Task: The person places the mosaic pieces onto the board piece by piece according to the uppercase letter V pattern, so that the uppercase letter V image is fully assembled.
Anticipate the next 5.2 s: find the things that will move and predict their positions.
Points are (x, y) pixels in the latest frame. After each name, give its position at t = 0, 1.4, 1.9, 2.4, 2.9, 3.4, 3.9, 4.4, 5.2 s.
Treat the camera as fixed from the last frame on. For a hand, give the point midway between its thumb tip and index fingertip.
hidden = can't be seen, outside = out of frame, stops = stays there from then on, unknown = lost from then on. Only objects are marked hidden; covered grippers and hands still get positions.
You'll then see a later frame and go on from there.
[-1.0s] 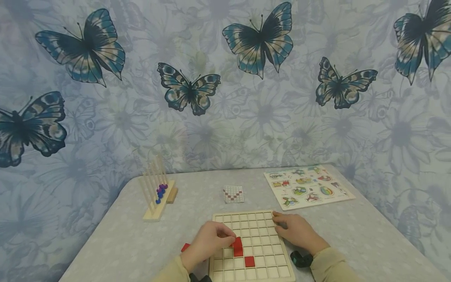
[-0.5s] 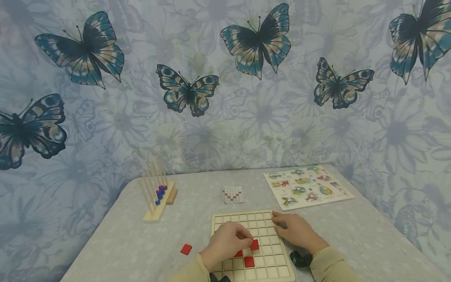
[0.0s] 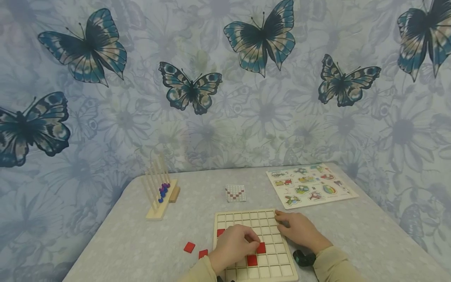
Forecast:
red square mosaic tile: (190, 247) (190, 247) (190, 247) (189, 249) (190, 249) (190, 246) (189, 247) (190, 245) (218, 234)
left hand: (253, 245) (250, 241) (193, 226) (182, 245) (183, 249) (185, 247) (184, 244) (183, 240) (212, 231)

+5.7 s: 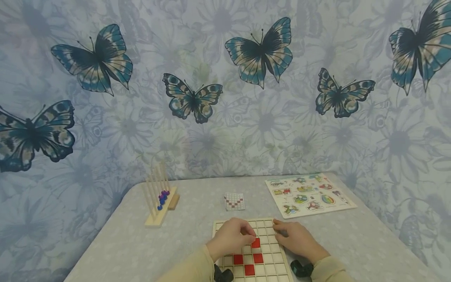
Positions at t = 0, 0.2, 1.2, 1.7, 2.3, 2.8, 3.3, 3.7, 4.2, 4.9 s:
red square mosaic tile: (255, 243) (261, 240) (266, 248) stops
red square mosaic tile: (201, 264) (201, 264) (201, 264) (201, 264) (201, 264) (200, 263) (200, 264) (199, 261) (199, 261) (224, 245)
left hand: (249, 237) (255, 236) (260, 244) (247, 238) (195, 253) (193, 261) (192, 263) (192, 258) (192, 256) (219, 240)

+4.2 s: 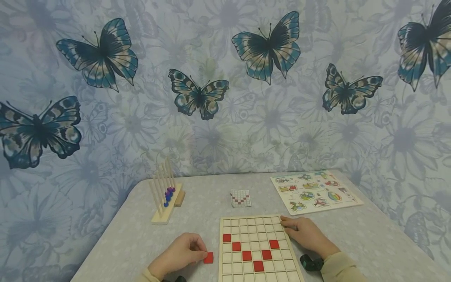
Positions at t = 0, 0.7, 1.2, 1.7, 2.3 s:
red square mosaic tile: (208, 258) (233, 242) (272, 235) (281, 234) hidden
left hand: (201, 253) (228, 237) (264, 232) (273, 230) unknown

